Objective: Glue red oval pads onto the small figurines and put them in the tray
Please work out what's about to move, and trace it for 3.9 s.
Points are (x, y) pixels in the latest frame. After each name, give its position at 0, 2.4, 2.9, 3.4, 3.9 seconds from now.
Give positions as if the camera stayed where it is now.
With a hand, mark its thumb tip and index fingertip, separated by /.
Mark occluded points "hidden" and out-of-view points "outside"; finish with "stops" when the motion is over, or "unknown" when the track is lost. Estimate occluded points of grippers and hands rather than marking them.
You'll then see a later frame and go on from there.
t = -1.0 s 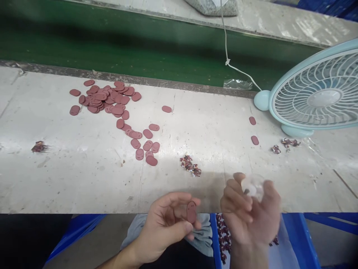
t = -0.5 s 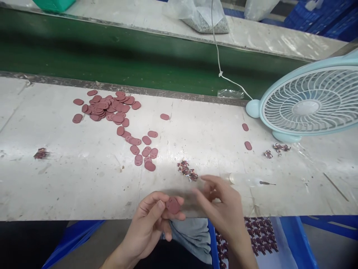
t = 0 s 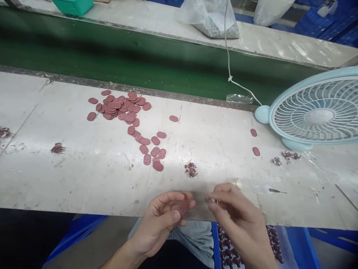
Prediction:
clear glue bottle with needle tip: (253, 187) (253, 187) (253, 187) (253, 187) (254, 167)
red oval pad: (182, 207) outside outside hidden hidden
red oval pad: (158, 166) (158, 166) (158, 166) (166, 205) (198, 222)
small red and silver figurine: (211, 200) outside outside hidden hidden
right hand: (210, 203)/(206, 197) outside outside (298, 256)/(257, 236) (257, 175)/(249, 170)

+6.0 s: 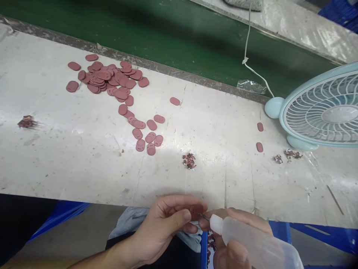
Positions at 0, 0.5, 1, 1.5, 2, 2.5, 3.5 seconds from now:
clear glue bottle with needle tip: (255, 243) (259, 244) (263, 246) (248, 174) stops
red oval pad: (195, 211) (195, 212) (194, 211) (190, 205) (177, 195) (185, 199) (187, 204)
small red and silver figurine: hidden hidden hidden hidden (188, 167) (191, 203) (193, 205)
left hand: (194, 211)/(199, 202) (192, 211)/(198, 202) (192, 208)/(197, 200) (183, 204)/(190, 196) (168, 196)/(176, 189) (178, 206)/(179, 196) (185, 211)/(185, 217)

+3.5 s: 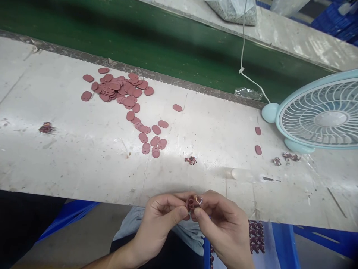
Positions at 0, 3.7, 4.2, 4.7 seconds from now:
red oval pad: (190, 205) (216, 266) (218, 264) hidden
red oval pad: (156, 152) hidden hidden (166, 196)
small red and silver figurine: (196, 203) (217, 264) (219, 262) hidden
right hand: (195, 208)/(195, 205) (215, 263)/(217, 264) (216, 258)/(218, 259) (263, 255)/(249, 249)

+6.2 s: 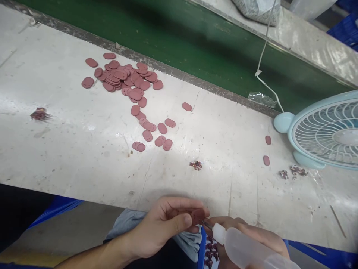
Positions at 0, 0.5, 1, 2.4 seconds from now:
red oval pad: (198, 216) (197, 217) (196, 217) (187, 217)
small red and silver figurine: (196, 165) (196, 165) (196, 165) (195, 214)
left hand: (194, 217)/(202, 205) (193, 219)/(201, 206) (192, 219)/(202, 206) (185, 222)/(188, 208)

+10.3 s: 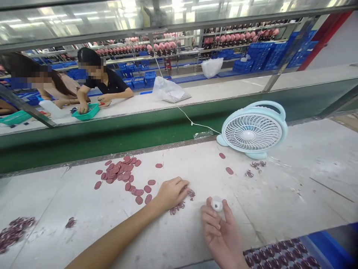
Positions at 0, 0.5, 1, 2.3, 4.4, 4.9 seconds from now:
clear glue bottle with needle tip: (217, 205) (225, 226) (202, 251) (185, 262) hidden hidden
left hand: (189, 189)/(190, 184) (170, 232)/(167, 224) (170, 248)/(176, 243) (167, 260)/(177, 238) (167, 263)/(176, 250) (167, 261)/(175, 249)
right hand: (220, 202)/(210, 199) (232, 222)/(216, 223) (210, 247)/(192, 248) (189, 257)/(180, 249) unknown

